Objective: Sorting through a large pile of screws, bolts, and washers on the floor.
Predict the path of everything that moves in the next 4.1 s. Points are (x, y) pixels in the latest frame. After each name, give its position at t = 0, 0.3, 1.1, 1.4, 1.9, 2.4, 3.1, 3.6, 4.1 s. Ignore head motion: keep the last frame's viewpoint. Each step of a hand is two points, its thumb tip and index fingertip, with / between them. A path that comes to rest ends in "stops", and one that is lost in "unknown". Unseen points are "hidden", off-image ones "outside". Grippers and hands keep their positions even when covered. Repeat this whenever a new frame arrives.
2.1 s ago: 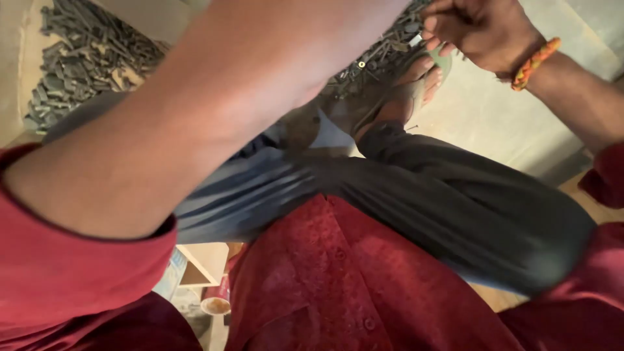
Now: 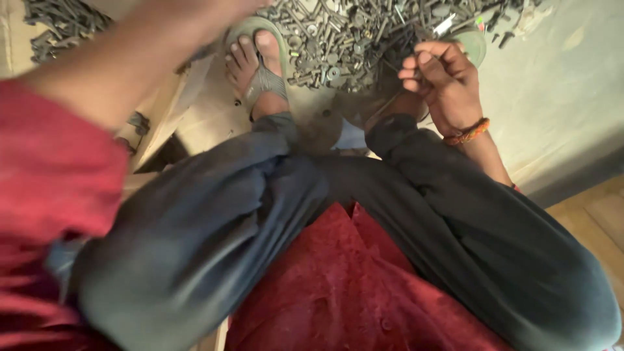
small bunch of long screws: (419, 74) (409, 71) (422, 109) (428, 70) (432, 61) (428, 59) hidden hidden hidden
handful of dark screws and bolts: hidden hidden hidden hidden (381, 74) (376, 70) (369, 65) (366, 56) hidden
right hand: (428, 56)/(422, 49) (424, 54)/(414, 47) (441, 92)/(433, 87) (447, 55)/(438, 42) (455, 51)/(435, 30) (484, 41)/(426, 23) (430, 53)/(380, 35) (413, 54)/(374, 41) (398, 78)/(388, 58)

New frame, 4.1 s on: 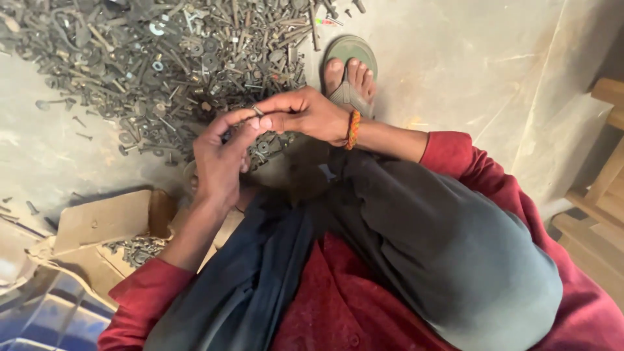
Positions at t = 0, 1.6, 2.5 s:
left hand: (256, 122)/(254, 115) (243, 126)/(248, 122) (248, 126)/(252, 122)

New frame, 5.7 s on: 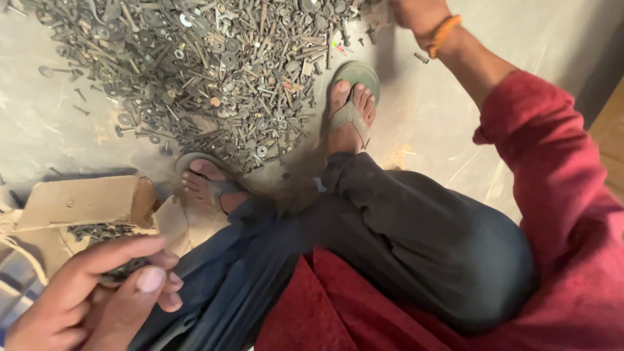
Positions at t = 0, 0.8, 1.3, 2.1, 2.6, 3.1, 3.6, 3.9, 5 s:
small bunch of long screws: hidden (383, 16) (373, 12) (357, 17) (340, 10) (346, 6) (344, 31) (337, 34) (327, 46)
handful of dark screws and bolts: (122, 271) (133, 267) (143, 262) (138, 260) (136, 255) (127, 257) stops
left hand: (149, 280)/(152, 248) (163, 274)/(161, 242) (171, 269)/(176, 237) (169, 264)/(178, 232) (164, 264)/(172, 232) (162, 261)/(166, 230) stops
right hand: outside/(392, 6) (387, 5)/(381, 4) outside outside outside outside (354, 1)/(332, 12) outside/(326, 14) (333, 63)/(314, 33)

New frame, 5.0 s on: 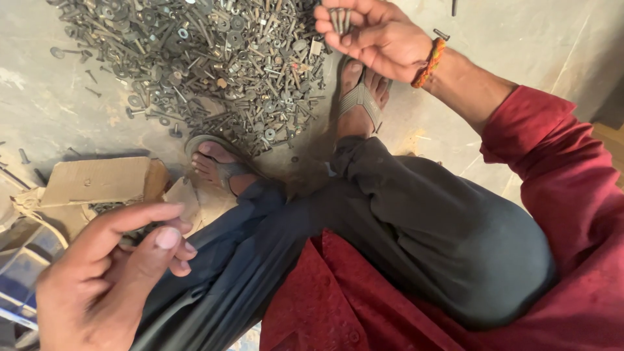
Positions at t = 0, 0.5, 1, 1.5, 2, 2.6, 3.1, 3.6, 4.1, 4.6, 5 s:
small bunch of long screws: (340, 20) (328, 77) (338, 70) (323, 93) hidden hidden hidden hidden hidden hidden hidden
handful of dark screws and bolts: (139, 234) (130, 235) (124, 240) (113, 243) (106, 246) (97, 264) (114, 290) hidden hidden hidden hidden
left hand: (167, 239)/(172, 210) (162, 239)/(164, 212) (157, 241)/(157, 215) (150, 240)/(153, 217) (140, 243)/(140, 220) (62, 264)/(90, 244) (122, 289)/(134, 265) (265, 298)/(258, 285) (261, 290)/(254, 272) (251, 286)/(241, 265) (245, 289)/(237, 263)
right hand: (346, 38)/(326, 5) (337, 86)/(312, 72) (328, 57)/(325, 70) (326, 85)/(318, 82) (322, 109)/(316, 110) (320, 53)/(325, 59) (307, 99)/(318, 90) (292, 130)/(265, 115) (296, 140)/(283, 129) (297, 135)/(283, 127) (275, 140)/(262, 125)

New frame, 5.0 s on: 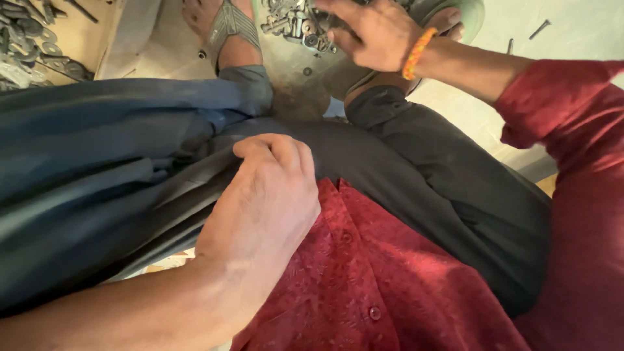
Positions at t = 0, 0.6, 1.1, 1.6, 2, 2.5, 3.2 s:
left hand: (255, 194)/(257, 156) (269, 199)/(268, 156) (265, 201)/(267, 156) (266, 198)/(269, 153) (267, 200)/(267, 151) (263, 199)/(263, 154) (271, 197)/(267, 151)
right hand: (332, 44)/(324, 14) (324, 37)/(314, 7) (330, 48)/(311, 22) unknown

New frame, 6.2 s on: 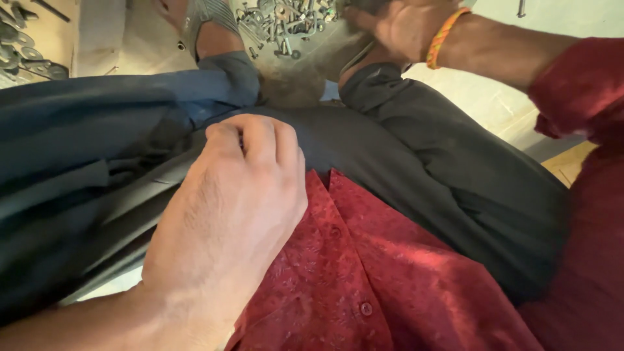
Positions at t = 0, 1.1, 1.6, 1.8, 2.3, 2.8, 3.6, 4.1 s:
left hand: (233, 183)/(236, 137) (243, 184)/(240, 148) (260, 185)/(254, 151) (259, 180)/(256, 144) (253, 183)/(262, 150) (254, 182)/(261, 149) (265, 190)/(267, 153) (265, 186)/(267, 151)
right hand: (380, 43)/(355, 9) (404, 25)/(405, 8) (404, 29)/(407, 15) unknown

